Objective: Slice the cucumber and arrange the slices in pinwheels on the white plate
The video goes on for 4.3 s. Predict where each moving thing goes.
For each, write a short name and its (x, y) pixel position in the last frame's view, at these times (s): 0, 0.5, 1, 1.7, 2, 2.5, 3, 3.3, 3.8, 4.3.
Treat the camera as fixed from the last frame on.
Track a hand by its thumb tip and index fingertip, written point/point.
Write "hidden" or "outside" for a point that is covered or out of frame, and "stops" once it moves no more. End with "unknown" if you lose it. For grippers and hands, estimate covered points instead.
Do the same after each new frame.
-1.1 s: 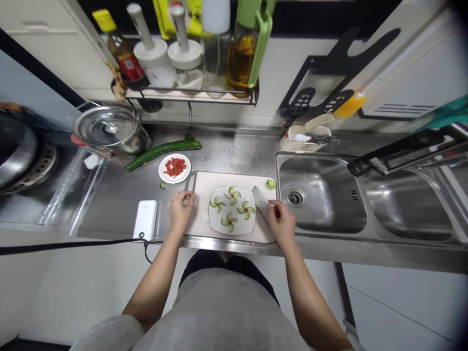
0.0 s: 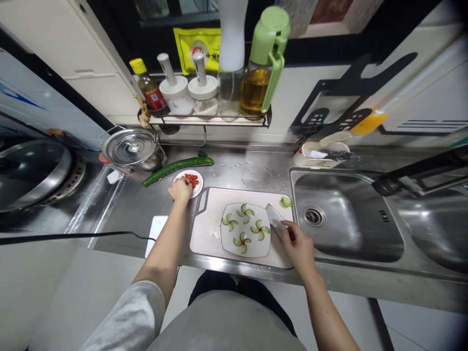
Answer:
small red garnish piece: hidden (205, 204) (233, 243) (229, 223) stops
left hand: (190, 183)/(190, 184) (210, 202)/(212, 202) (230, 243)/(231, 245) (221, 221)/(221, 220) (224, 220)/(224, 219) (226, 220)/(225, 219) (224, 219)/(223, 219) (214, 220)/(213, 218) (221, 242)/(219, 233) (222, 239)/(221, 229)
right hand: (283, 227)/(281, 223) (267, 227)/(264, 225) (236, 245)/(235, 246) (232, 224)/(232, 225) (231, 222)/(231, 224) (231, 221)/(231, 223) (237, 220)/(236, 221) (273, 223)/(271, 221) (273, 254)/(272, 246) (268, 248)/(266, 241)

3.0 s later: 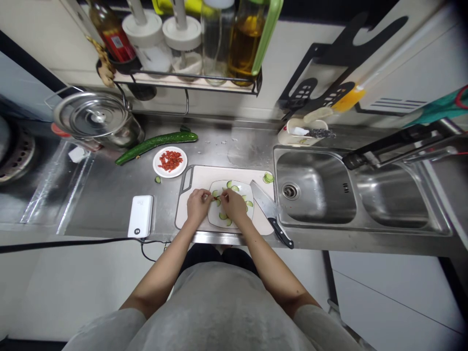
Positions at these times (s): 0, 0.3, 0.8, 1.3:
left hand: (211, 195)/(210, 195) (200, 196)/(199, 195) (209, 216)/(206, 208) (209, 213)/(208, 205)
right hand: (224, 195)/(223, 196) (258, 195)/(256, 194) (256, 223)/(255, 217) (252, 218)/(251, 213)

